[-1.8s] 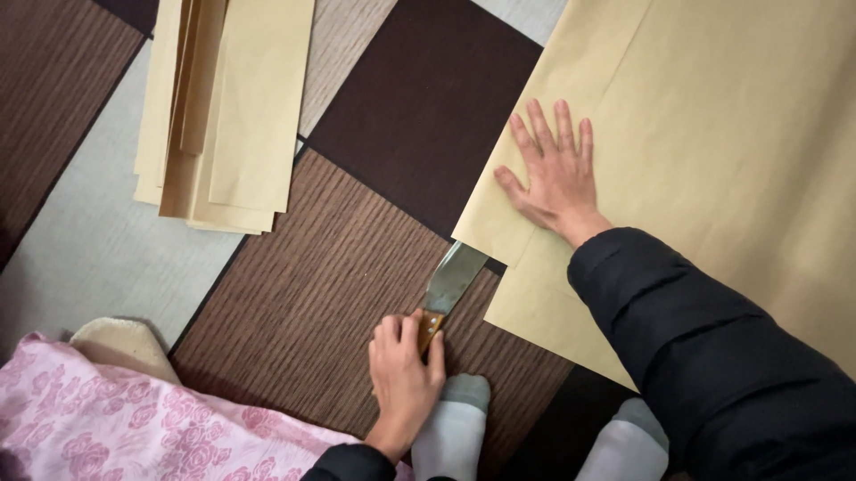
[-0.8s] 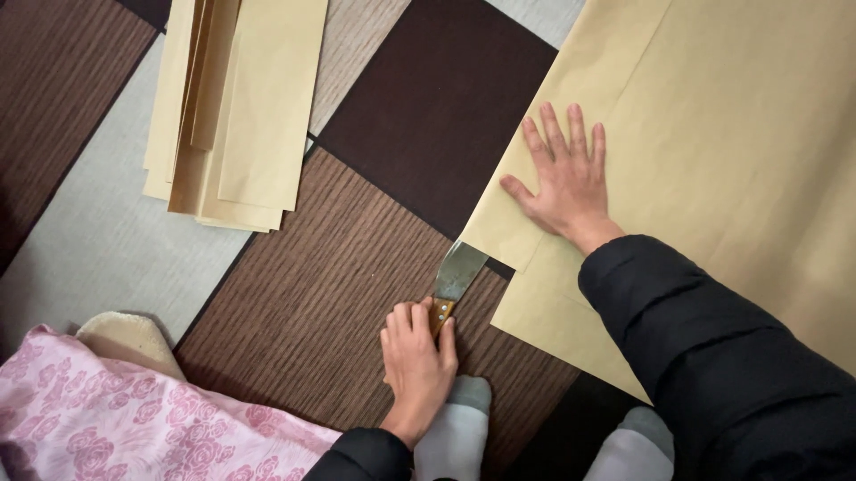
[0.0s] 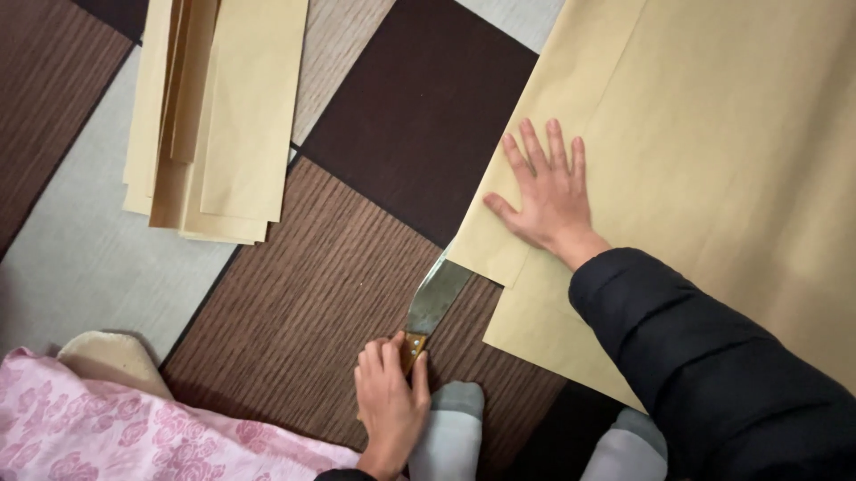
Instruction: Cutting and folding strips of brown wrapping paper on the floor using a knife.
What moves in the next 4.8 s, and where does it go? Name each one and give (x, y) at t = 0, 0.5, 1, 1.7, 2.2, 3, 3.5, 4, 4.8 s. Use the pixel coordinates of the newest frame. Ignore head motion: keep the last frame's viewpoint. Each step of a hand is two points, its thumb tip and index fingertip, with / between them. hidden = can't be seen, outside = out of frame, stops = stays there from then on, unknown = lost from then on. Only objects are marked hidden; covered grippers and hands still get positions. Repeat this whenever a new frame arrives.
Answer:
knife with wooden handle: (423, 323) (428, 298) (433, 277) (444, 233) (448, 222) (459, 194) (456, 219) (463, 200) (480, 164)
left hand: (423, 359)/(402, 335) (426, 336)/(407, 312) (430, 314)/(412, 291) (445, 272)/(425, 250) (492, 279)/(497, 243) (466, 241)/(451, 201) (446, 255)/(429, 232) (457, 238)/(439, 216) (474, 200)/(457, 177)
right hand: (489, 197)/(511, 135) (488, 199)/(510, 135) (489, 204)/(517, 137) (484, 209)/(513, 143) (493, 200)/(512, 143) (541, 86)/(551, 38) (546, 86)/(562, 36) (549, 84)/(565, 34) (542, 92)/(582, 34)

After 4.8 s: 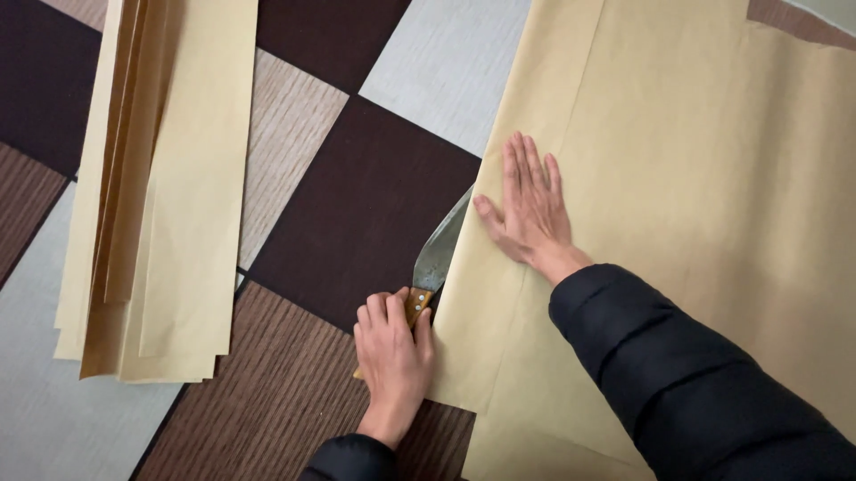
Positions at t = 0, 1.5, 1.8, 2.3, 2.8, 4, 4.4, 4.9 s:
knife with wooden handle: (428, 274) (443, 196) (443, 196) (441, 198) (443, 200) (462, 134) (470, 100) (479, 56)
left hand: (424, 313)/(405, 290) (474, 273)/(472, 237) (471, 270)/(471, 235) (430, 233)/(415, 206) (436, 240)/(420, 212) (461, 175)/(445, 147) (470, 140)/(451, 115) (477, 99)/(460, 77)
right hand: (482, 199)/(513, 144) (511, 107)/(518, 68) (513, 96)/(516, 55) (511, 98)/(513, 60) (508, 97)/(524, 53) (501, 105)/(528, 51) (498, 106)/(525, 51) (494, 106)/(522, 53)

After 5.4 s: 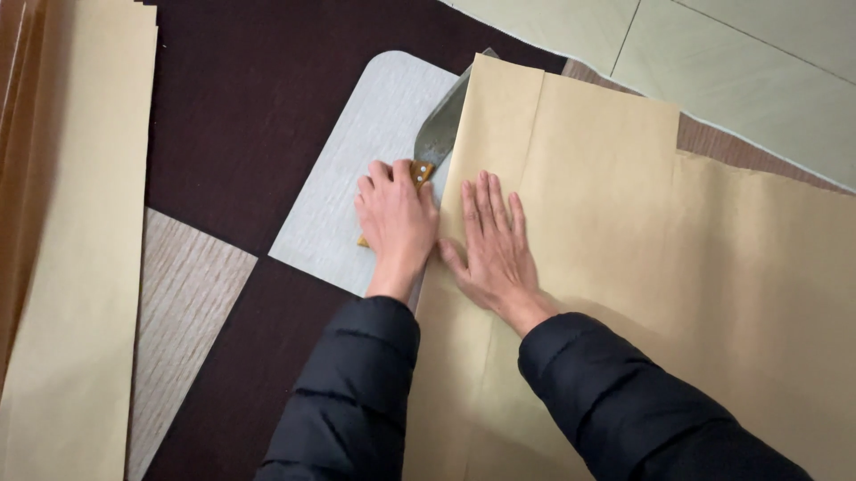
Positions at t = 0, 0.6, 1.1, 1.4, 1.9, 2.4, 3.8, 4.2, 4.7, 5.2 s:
knife with wooden handle: (431, 147) (347, 263) (311, 419) stops
long brown paper strip: (479, 267) (479, 267) (479, 267) (463, 355) (520, 367) (418, 413) outside stops
wide brown wrapping paper sheet: (555, 261) (555, 261) (555, 261) (555, 261) (555, 261) (555, 261) (555, 261) (555, 261) (508, 259) (518, 269)
left hand: (431, 189)/(409, 170) (354, 313)/(327, 294) outside outside outside outside outside outside/(358, 458) outside outside
right hand: (443, 244)/(465, 184) (454, 247)/(465, 241) (494, 306)/(488, 274) (528, 441)/(527, 379) (529, 432)/(518, 403) (428, 386)/(422, 352) (416, 449)/(412, 405) outside/(479, 469) outside outside

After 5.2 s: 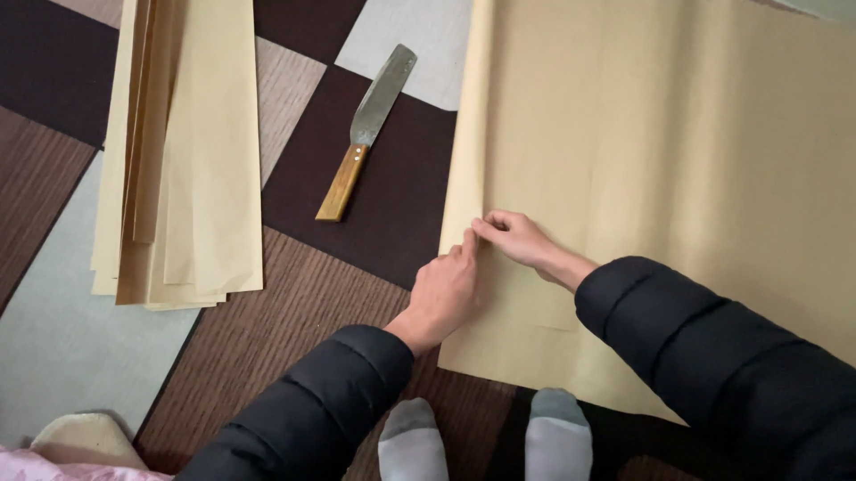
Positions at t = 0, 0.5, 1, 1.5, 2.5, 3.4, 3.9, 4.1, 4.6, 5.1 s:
wide brown wrapping paper sheet: (528, 154) (543, 187) (544, 206) (557, 212) (558, 212) (552, 213) (548, 205) (550, 205) (544, 215) (539, 195)
left hand: (466, 280)/(465, 237) (454, 296)/(461, 245) (461, 296)/(471, 245) (461, 293)/(474, 247) (462, 295)/(473, 249) (463, 297)/(473, 250) (462, 300)/(472, 253) (462, 301)/(471, 255) stops
right hand: (472, 222)/(482, 239) (489, 230)/(500, 243) (498, 269)/(511, 277) (508, 272)/(520, 283) (510, 276)/(524, 287) stops

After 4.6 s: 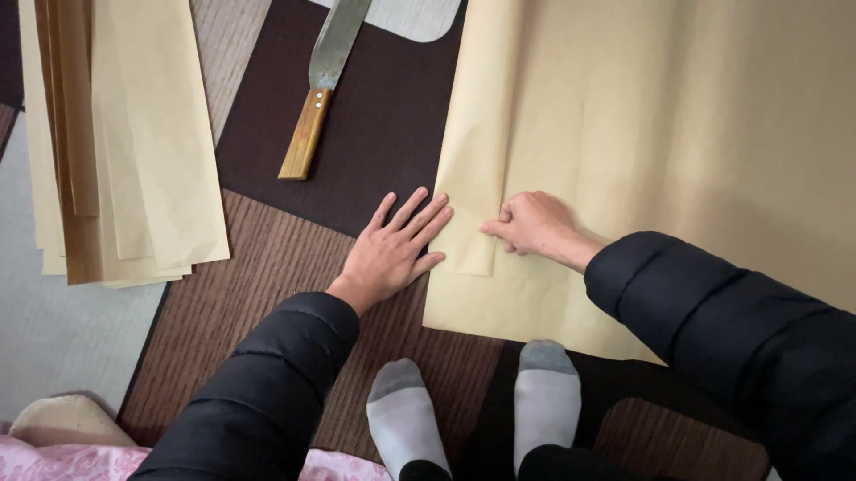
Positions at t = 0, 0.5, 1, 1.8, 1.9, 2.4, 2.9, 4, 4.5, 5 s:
wide brown wrapping paper sheet: (519, 140) (517, 127) (519, 110) (497, 116) (493, 116) (488, 122) (484, 125) (484, 122) (487, 113) (487, 105)
left hand: (444, 257)/(451, 207) (443, 257)/(445, 210) (437, 262)/(435, 222) (401, 282)/(403, 243) (400, 283)/(403, 241) (398, 285)/(405, 238) (398, 283)/(406, 238) (381, 247)/(398, 227) (410, 226)/(415, 180) (409, 222)/(415, 177)
right hand: (491, 229)/(508, 241) (488, 230)/(506, 242) (441, 246)/(420, 215) (418, 262)/(391, 235) (420, 247)/(392, 225) (419, 195)/(403, 163) (427, 162)/(407, 135) (426, 162)/(407, 136) (428, 135)/(409, 108) (420, 100)/(412, 67)

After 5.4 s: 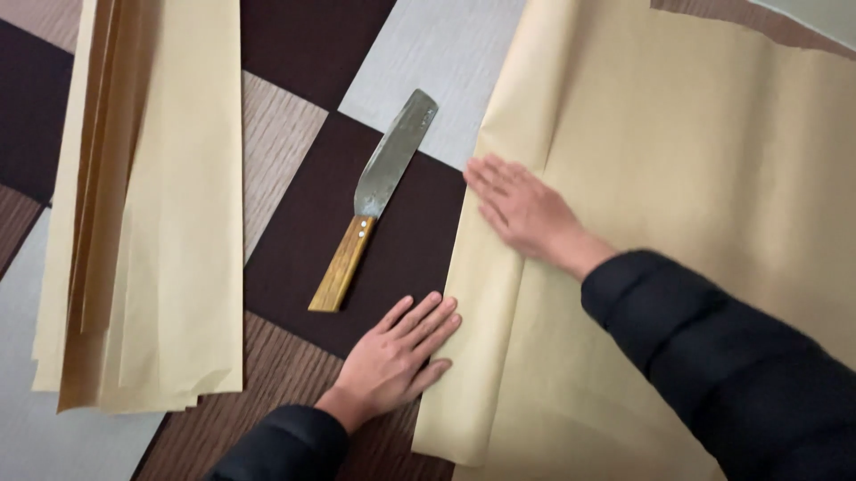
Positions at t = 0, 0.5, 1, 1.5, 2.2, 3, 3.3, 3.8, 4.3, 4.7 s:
wide brown wrapping paper sheet: (542, 234) (544, 209) (534, 179) (535, 169) (536, 165) (543, 179) (548, 203) (544, 226) (551, 212) (534, 236)
left hand: (449, 364)/(457, 312) (492, 251)/(493, 228) (486, 230)/(488, 183) (485, 228)/(486, 181) (485, 235)/(488, 189) (494, 232)/(496, 186) (496, 234)/(492, 193) (447, 415)/(456, 372) (438, 346)/(447, 306) (413, 441)/(421, 395)
right hand: (482, 207)/(469, 166) (485, 131)/(477, 99) (483, 154)/(472, 120) (491, 54)/(495, 22) (474, 71)/(498, 29) (463, 117)/(493, 70) (456, 176)/(478, 135) (462, 184)/(474, 141) (464, 301)/(471, 252) (471, 304)/(470, 255)

